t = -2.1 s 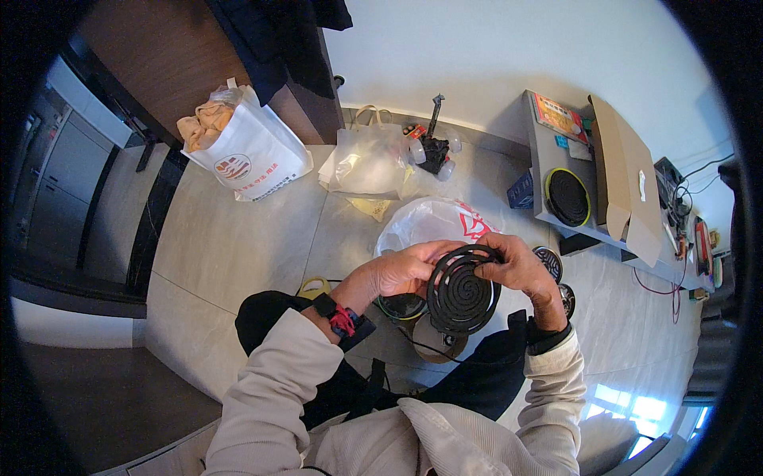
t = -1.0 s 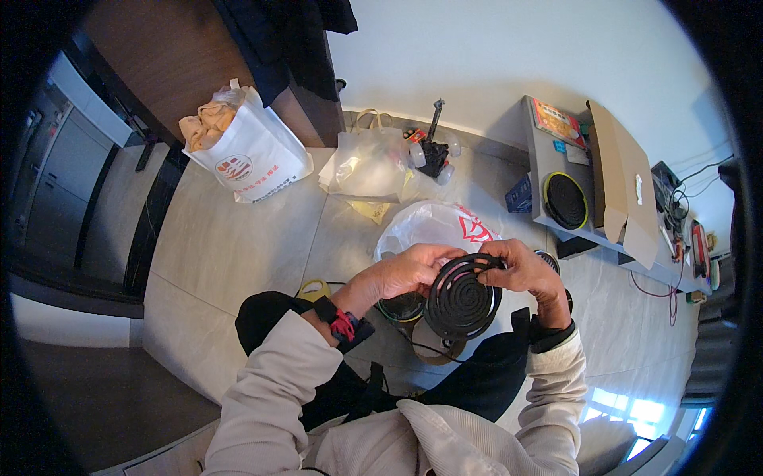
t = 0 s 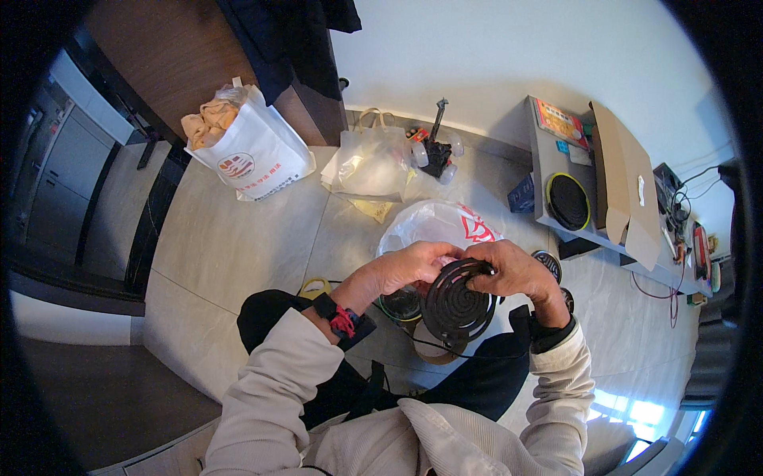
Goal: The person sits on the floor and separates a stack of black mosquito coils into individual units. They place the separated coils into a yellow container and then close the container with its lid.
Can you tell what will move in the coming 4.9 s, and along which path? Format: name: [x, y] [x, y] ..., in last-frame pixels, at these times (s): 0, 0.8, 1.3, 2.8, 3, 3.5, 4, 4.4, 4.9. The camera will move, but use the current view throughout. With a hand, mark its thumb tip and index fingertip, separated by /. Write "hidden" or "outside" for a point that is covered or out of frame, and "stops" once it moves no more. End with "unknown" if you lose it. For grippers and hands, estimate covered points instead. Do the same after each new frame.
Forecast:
black spiral mosquito coil: [459, 301] [459, 258] [455, 259] [448, 290] [447, 291] [455, 292] [460, 278] [460, 261] [460, 259]
left hand: [451, 283]/[467, 261] [441, 255]/[444, 233] [440, 250]/[443, 239] [446, 275]/[455, 255] [449, 276]/[462, 256] [447, 279]/[463, 268] [448, 254]/[455, 241] [447, 258]/[443, 225] [446, 258]/[446, 245]
right hand: [472, 284]/[469, 271] [474, 251]/[476, 244] [472, 251]/[471, 242] [463, 278]/[458, 265] [464, 277]/[457, 266] [470, 281]/[455, 265] [474, 270]/[464, 260] [475, 256]/[470, 249] [476, 253]/[471, 249]

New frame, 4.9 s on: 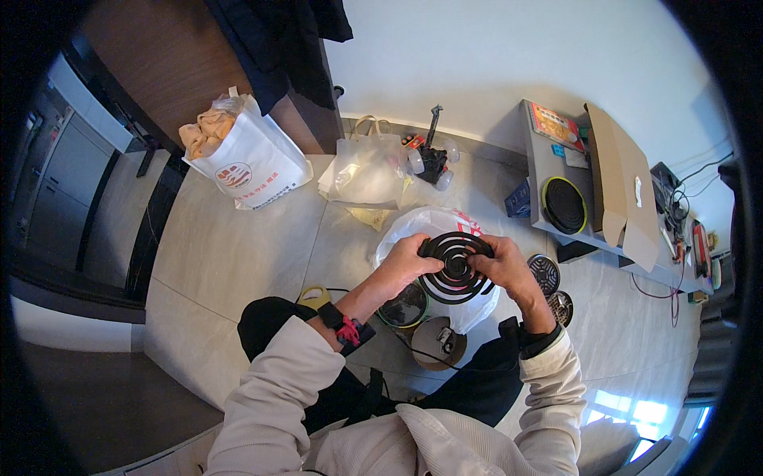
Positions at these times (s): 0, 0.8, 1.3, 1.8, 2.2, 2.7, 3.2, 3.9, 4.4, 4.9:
black spiral mosquito coil: [455, 267] [460, 262] [462, 257] [462, 255] [464, 252] [468, 246] [472, 251] [453, 281] [445, 291] [459, 262]
left hand: [441, 266]/[441, 252] [440, 262]/[445, 253] [439, 259]/[445, 247] [439, 259]/[438, 246] [441, 260]/[443, 248] [442, 255]/[440, 243] [434, 237]/[451, 241] [442, 249]/[449, 268] [445, 275]/[450, 279] [438, 235]/[453, 246]
right hand: [471, 260]/[466, 256] [474, 255]/[471, 250] [479, 251]/[474, 245] [479, 250]/[475, 245] [481, 245]/[477, 240] [484, 241]/[481, 236] [487, 246]/[482, 238] [472, 275]/[467, 266] [464, 286]/[456, 273] [474, 259]/[468, 256]

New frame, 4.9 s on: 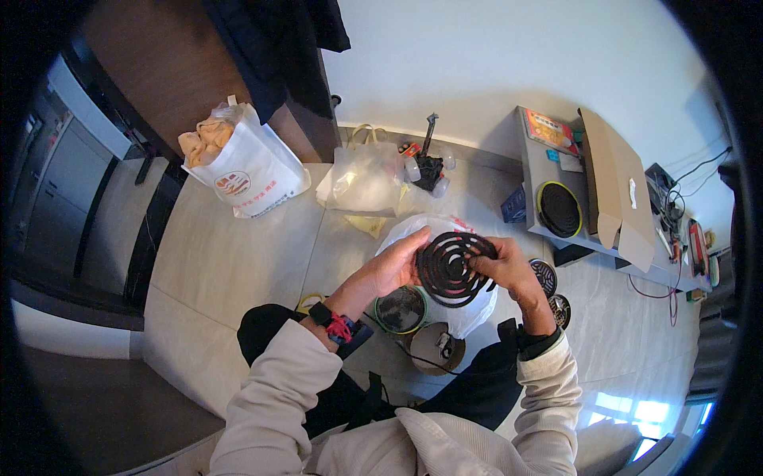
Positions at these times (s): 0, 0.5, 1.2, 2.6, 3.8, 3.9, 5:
left hand: [435, 242]/[450, 252] [438, 263]/[439, 249] [438, 263]/[443, 244] [434, 269]/[437, 257] [437, 258]/[435, 238] [437, 258]/[435, 237] [439, 249]/[445, 242]
right hand: [471, 264]/[464, 261] [464, 264]/[460, 258] [469, 253]/[463, 247] [463, 260]/[456, 255] [457, 253]/[454, 252] [456, 253]/[454, 252] [467, 257]/[461, 250]

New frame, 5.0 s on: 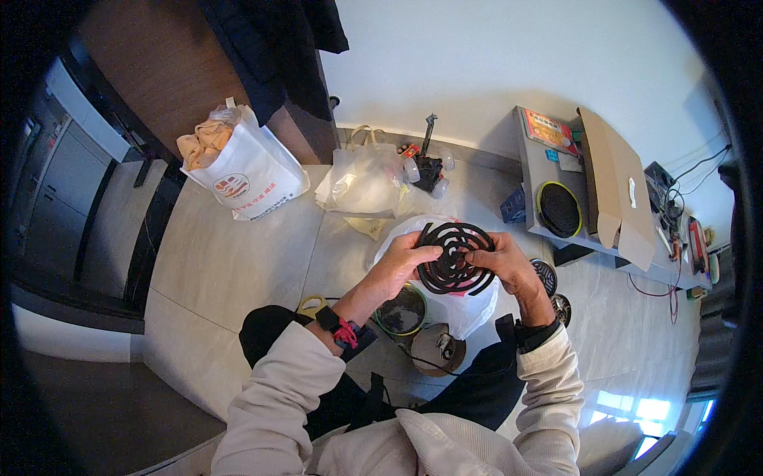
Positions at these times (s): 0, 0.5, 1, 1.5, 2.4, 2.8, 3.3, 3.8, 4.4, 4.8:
black spiral mosquito coil: [455, 257] [461, 253] [474, 246] [461, 274] [463, 262] [458, 259] [444, 252] stops
left hand: [439, 251]/[445, 243] [439, 258]/[444, 250] [438, 254]/[447, 247] [442, 251]/[451, 258] [448, 255]/[456, 243] [435, 243]/[451, 236] [416, 240]/[432, 234] [416, 242]/[429, 234] stops
right hand: [468, 258]/[461, 252] [475, 248]/[467, 244] [491, 242]/[482, 233] [474, 270]/[467, 266] [494, 257]/[486, 247] [518, 255]/[507, 241] [571, 228]/[562, 237] [579, 221]/[572, 229] [579, 223]/[567, 223] [572, 221]/[569, 224]

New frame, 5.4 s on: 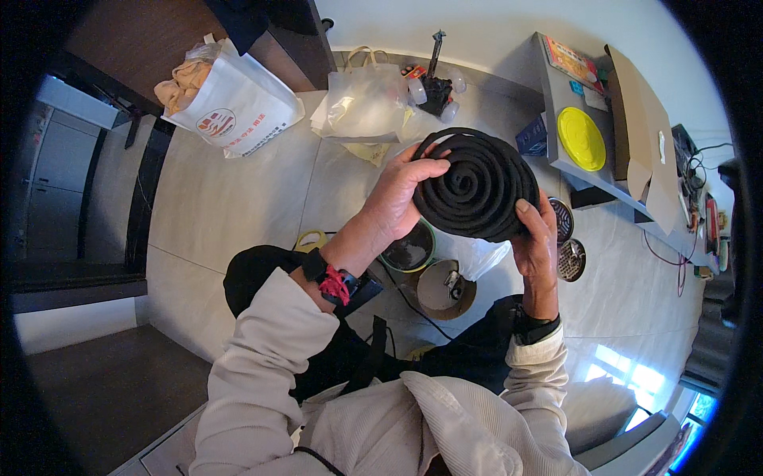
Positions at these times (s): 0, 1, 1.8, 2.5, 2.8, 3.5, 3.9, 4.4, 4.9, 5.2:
black spiral mosquito coil: [465, 182] [435, 164] [429, 164] [433, 152] [449, 151] [466, 155] [469, 159] [479, 185] [455, 276] [450, 295]
stack of black mosquito coils: [480, 188] [437, 167] [421, 165] [409, 153] [430, 156] [434, 162] [439, 166] [465, 187] [460, 278] [454, 293]
yellow container with green rim: [408, 245] [408, 245] [408, 245] [419, 246] [452, 273] [452, 291] [449, 291] [449, 290] [451, 297] [453, 289]
round brownish metal tin: [446, 289] [446, 289] [446, 290] [421, 277] [421, 277] [421, 277] [421, 277] [421, 277] hidden hidden
left hand: [445, 165]/[449, 146] [393, 143]/[414, 137] [380, 144]/[408, 138] [383, 133]/[416, 123] [404, 130]/[435, 120] [425, 136]/[452, 129] [430, 140]/[454, 133] [445, 162]/[465, 161] [450, 263]/[453, 255] [441, 290]/[429, 270]
right hand: [521, 198]/[515, 175] [456, 273]/[453, 279] [448, 285]/[452, 285] [443, 231]/[439, 209] [495, 260]/[492, 254] [489, 280]/[484, 276] [478, 275]/[477, 272] [477, 277]/[482, 279] [487, 262]/[470, 272] [463, 294]/[465, 287]

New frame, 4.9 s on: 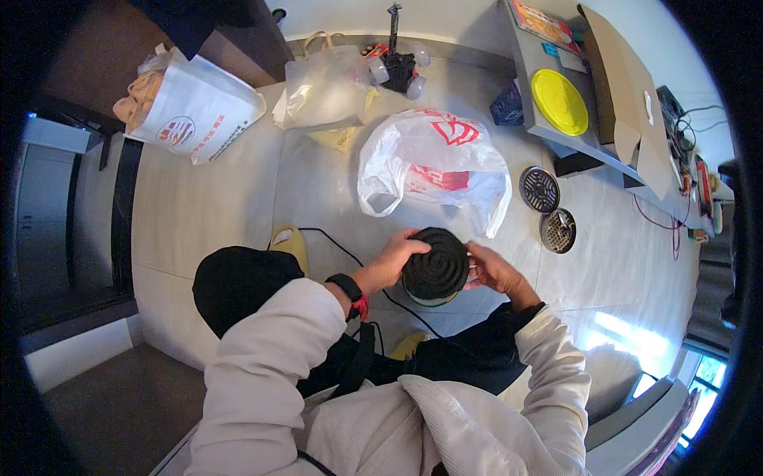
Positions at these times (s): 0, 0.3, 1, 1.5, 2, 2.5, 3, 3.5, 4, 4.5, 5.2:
black spiral mosquito coil: [435, 261] [434, 279] [436, 277] [433, 276] [433, 275] [427, 246] [429, 247] [472, 220] [484, 237] [491, 238] hidden
stack of black mosquito coils: [435, 265] [434, 280] [436, 278] [433, 277] [433, 276] [428, 247] stops
yellow container with green rim: [433, 283] [436, 274] [436, 273] [433, 273] [433, 273] [427, 247] stops
left hand: [427, 247]/[431, 237] [423, 275]/[410, 255] [415, 266]/[416, 259] [409, 264]/[410, 258] [406, 273]/[403, 269] [402, 257]/[397, 242] [404, 256]/[398, 238] [407, 248]/[414, 232] [436, 245]/[446, 231] [439, 241]/[442, 237] [397, 236]/[399, 233]
right hand: [469, 242]/[452, 253] [447, 278]/[449, 270] [454, 285]/[457, 275] [445, 281]/[457, 263] [449, 292]/[451, 291] [455, 256]/[455, 248] [449, 248]/[450, 247] [493, 223]/[489, 222] [506, 244]/[502, 244] [511, 247]/[508, 245] [478, 215]/[478, 210]

